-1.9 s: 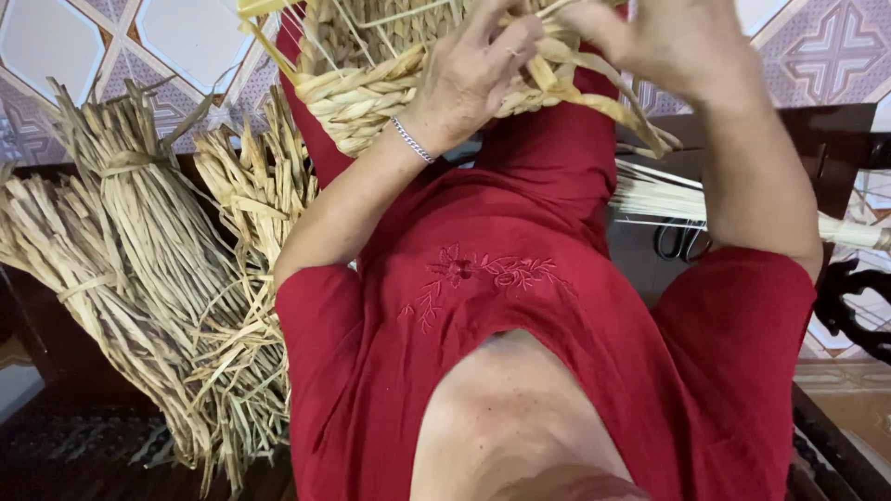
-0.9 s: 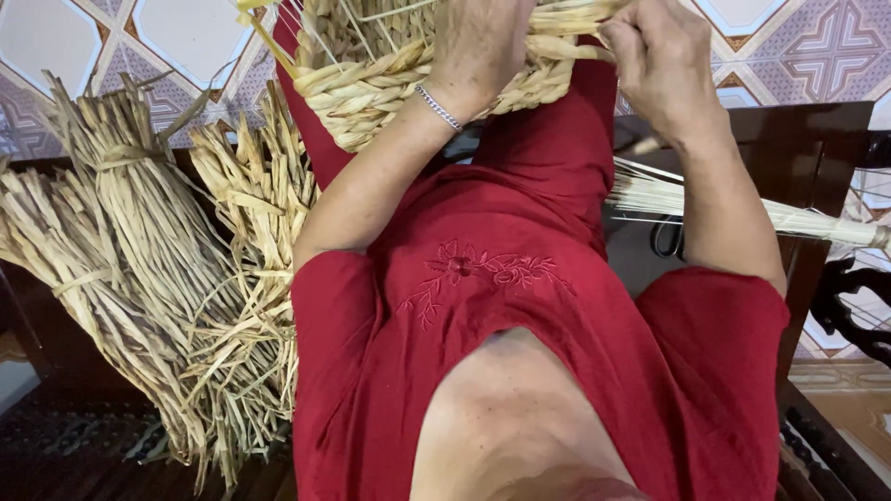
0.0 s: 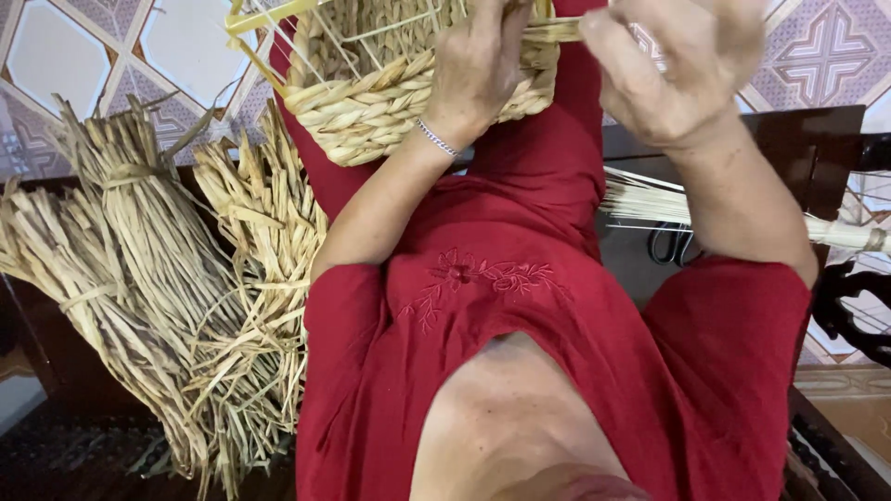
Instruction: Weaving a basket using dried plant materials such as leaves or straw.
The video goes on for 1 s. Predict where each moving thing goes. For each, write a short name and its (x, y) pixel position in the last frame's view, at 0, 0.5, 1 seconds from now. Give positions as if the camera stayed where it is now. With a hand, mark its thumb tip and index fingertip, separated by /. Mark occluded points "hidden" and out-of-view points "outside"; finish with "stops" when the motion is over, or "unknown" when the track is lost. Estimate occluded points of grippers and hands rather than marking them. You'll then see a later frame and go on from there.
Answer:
left hand: (519, 11)/outside (520, 19)/outside (499, 25)/outside
right hand: (626, 2)/outside outside unknown

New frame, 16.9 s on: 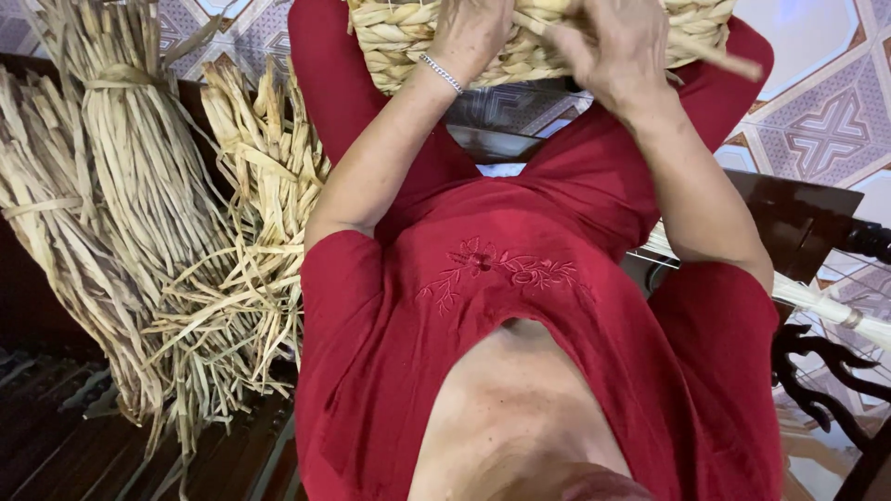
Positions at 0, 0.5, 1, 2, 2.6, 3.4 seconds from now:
woven straw basket: (536, 35) (542, 37) (532, 31) (527, 33) (510, 33) (509, 35)
dried straw strand: (696, 50) (711, 20) (712, 19) (563, 69) (556, 56) (603, 41)
right hand: (556, 35)/(578, 13) (585, 27)/(589, 12) outside/(584, 0) outside/(570, 2) outside (428, 103)/(413, 68)

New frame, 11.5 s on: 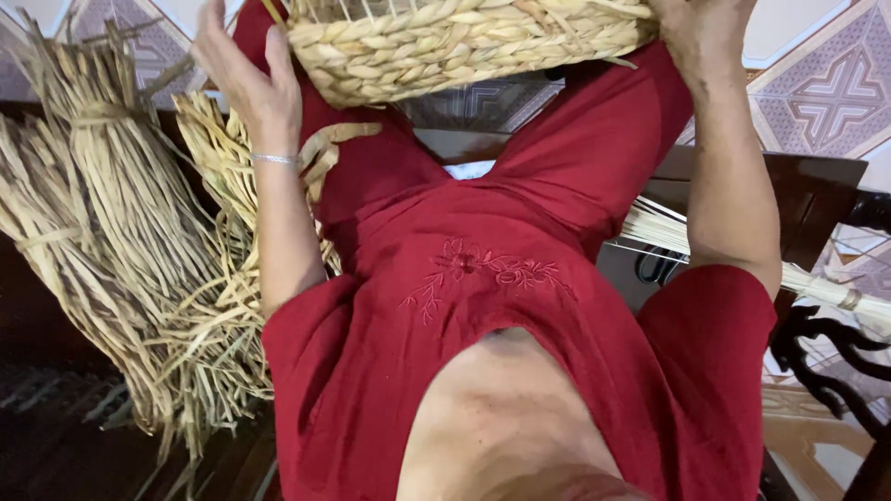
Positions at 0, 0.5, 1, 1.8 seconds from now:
woven straw basket: hidden (459, 46) (462, 53) (474, 75)
dried straw strand: (323, 150) (323, 150) (323, 150) (475, 153)

